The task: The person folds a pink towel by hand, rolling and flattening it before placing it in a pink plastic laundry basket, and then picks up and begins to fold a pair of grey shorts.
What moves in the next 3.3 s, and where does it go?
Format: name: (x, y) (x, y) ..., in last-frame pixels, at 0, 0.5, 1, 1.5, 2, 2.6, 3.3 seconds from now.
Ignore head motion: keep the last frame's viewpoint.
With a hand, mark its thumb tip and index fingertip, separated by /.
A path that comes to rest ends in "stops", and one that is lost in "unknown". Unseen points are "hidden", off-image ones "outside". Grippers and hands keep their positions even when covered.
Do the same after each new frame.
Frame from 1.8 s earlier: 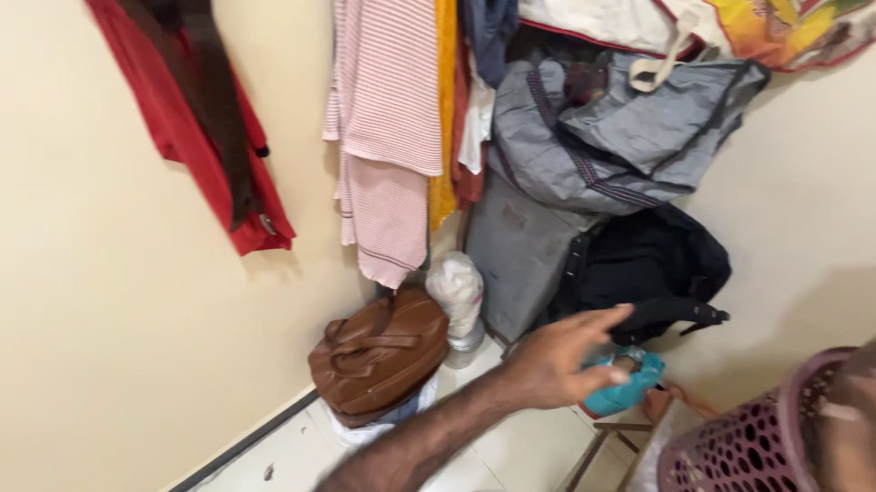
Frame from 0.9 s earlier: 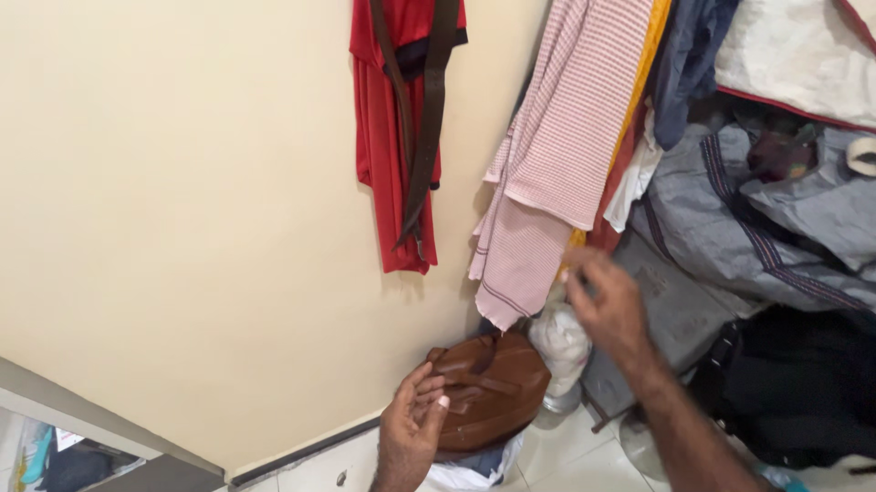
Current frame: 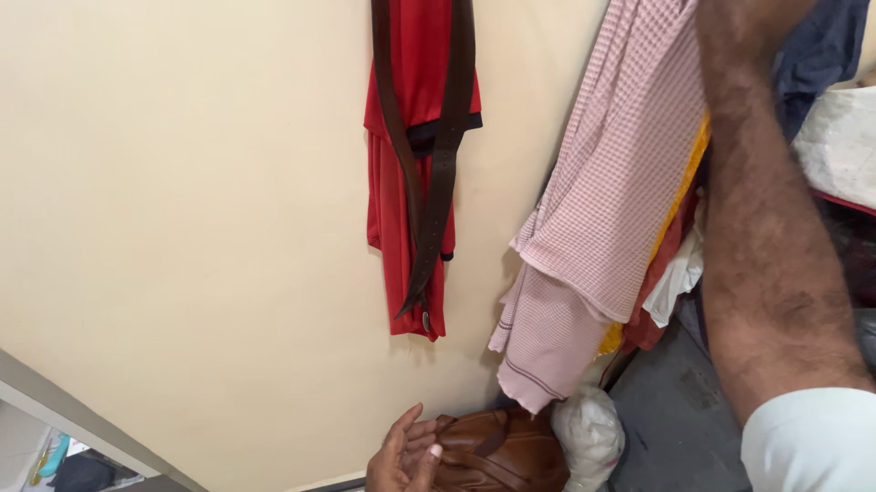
pink checked towel: (614, 232) (654, 213) (487, 452) outside outside outside outside
left hand: (434, 447)/(416, 405) (440, 445)/(426, 404) (455, 485)/(448, 440) (401, 488)/(414, 462) outside outside (400, 484)/(405, 458)

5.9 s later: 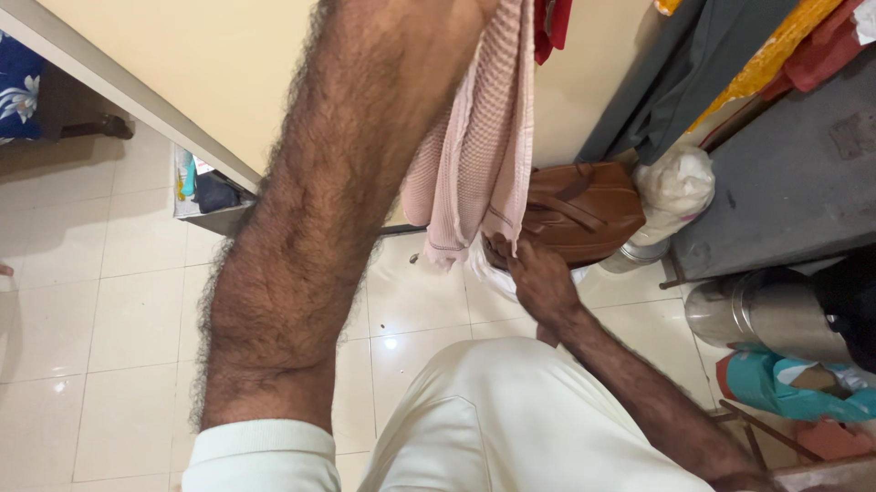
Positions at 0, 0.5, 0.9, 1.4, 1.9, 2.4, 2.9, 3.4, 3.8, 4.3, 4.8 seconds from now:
pink checked towel: (482, 144) (490, 151) (511, 159) (592, 174) (608, 246) (592, 277) (586, 264) (580, 246) (595, 259) (526, 268) (547, 243)
right hand: (520, 274)/(509, 252) (496, 255)/(507, 250) (726, 201)/(735, 200) (828, 151)/(834, 142) (640, 192)/(635, 169) (637, 253)/(634, 232) (619, 273)/(619, 251) (690, 259)/(693, 248) (770, 238)/(791, 230) (712, 324)/(686, 323) (581, 215)/(583, 199)

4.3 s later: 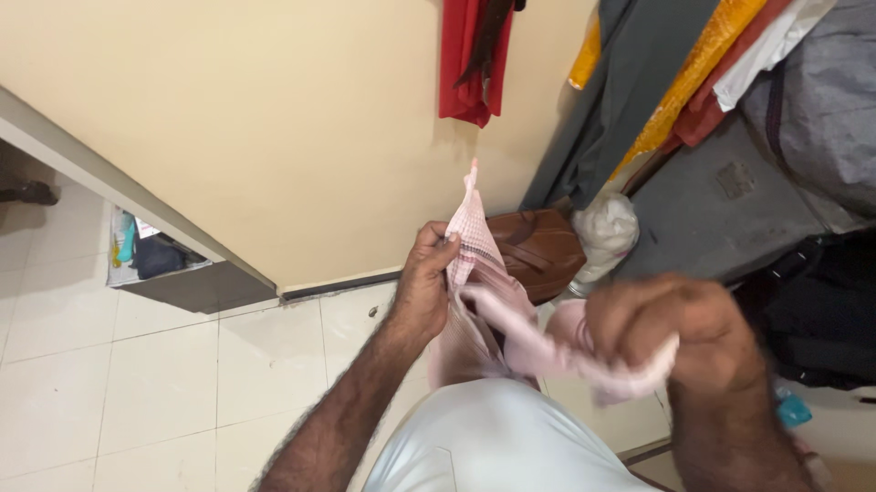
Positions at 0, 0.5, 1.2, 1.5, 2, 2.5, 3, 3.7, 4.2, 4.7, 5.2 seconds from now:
pink checked towel: (493, 307) (507, 283) (515, 291) (516, 294) (560, 250) (618, 247) (613, 263) (651, 213) (619, 237) (597, 255) (604, 256)
left hand: (452, 235)/(456, 233) (492, 267)/(497, 261) (494, 273)/(495, 263) (502, 275)/(504, 262) (465, 265)/(471, 237) (359, 272)/(363, 267) (341, 271)/(346, 260) (532, 288)/(517, 254) (551, 259)/(535, 229) (522, 253)/(524, 234) (507, 254)/(510, 244)
right hand: (651, 334)/(632, 336) (532, 257)/(532, 243) (537, 255)/(537, 240) (534, 250)/(533, 236) (605, 175)/(620, 171) (855, 145)/(826, 137) outside/(871, 120) (775, 79)/(784, 59) (726, 106)/(741, 100) (697, 150)/(708, 139) (732, 154)/(744, 145)

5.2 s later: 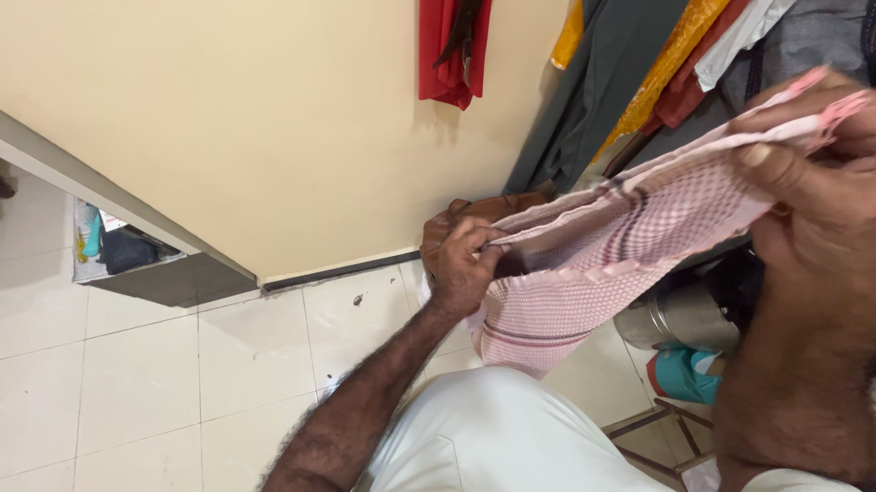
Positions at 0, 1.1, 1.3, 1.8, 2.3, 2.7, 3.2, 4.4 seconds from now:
pink checked towel: (602, 253) (472, 260) (470, 264) (482, 245) (459, 249) (480, 234) (453, 242) (487, 271)
left hand: (500, 247)/(502, 237) (390, 210)/(399, 190) (397, 186)/(408, 167) (415, 157)/(419, 134) (396, 138)/(398, 118) (418, 132)/(418, 103) (397, 112)/(398, 81) (335, 191)/(343, 170)
right hand: (743, 150)/(755, 140) (629, 246)/(622, 229) (602, 257)/(589, 236) (574, 261)/(562, 238) (484, 307)/(476, 299) (460, 313)/(480, 281) (467, 282)/(459, 273) (584, 252)/(567, 233)

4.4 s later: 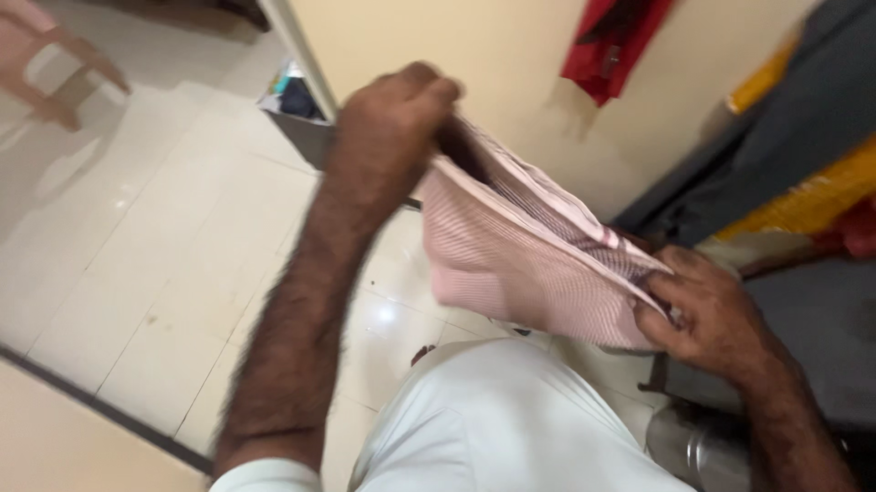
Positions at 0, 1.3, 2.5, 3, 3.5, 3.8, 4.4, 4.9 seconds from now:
pink checked towel: (527, 260) (501, 243) (503, 257) (499, 281) (505, 280) (524, 290) (574, 273) (559, 232)
left hand: (435, 109)/(450, 93) (607, 306)/(607, 261) (547, 308)/(543, 289) (534, 286)/(538, 272) (546, 274)/(546, 256) (514, 298)/(519, 267) (426, 263)/(431, 242) (426, 185)/(409, 133)
right hand: (641, 309)/(636, 281) (609, 266)/(601, 259) (593, 281)/(577, 259) (582, 298)/(568, 278) (568, 307)/(575, 257) (603, 265)/(587, 244) (702, 235)/(697, 199) (737, 202)/(744, 195)

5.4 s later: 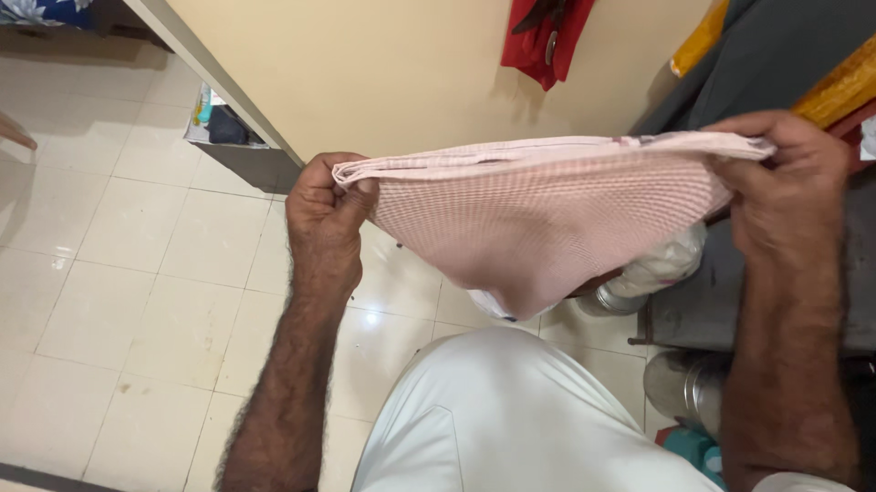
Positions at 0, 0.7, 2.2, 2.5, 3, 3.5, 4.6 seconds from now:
pink checked towel: (534, 219) (535, 215) (509, 215) (510, 221) (533, 211) (533, 211) (536, 174)
left hand: (370, 180)/(368, 176) (377, 186)/(364, 170) (353, 178)/(354, 172) (347, 142)/(347, 139) (505, 202)/(502, 183) (509, 202)/(510, 181) (501, 154)/(494, 104)
right hand: (714, 157)/(722, 134) (723, 139)/(736, 127) (669, 181)/(677, 159) (673, 152)/(679, 135) (532, 202)/(539, 171) (531, 200)/(535, 173) (559, 227)/(580, 180)

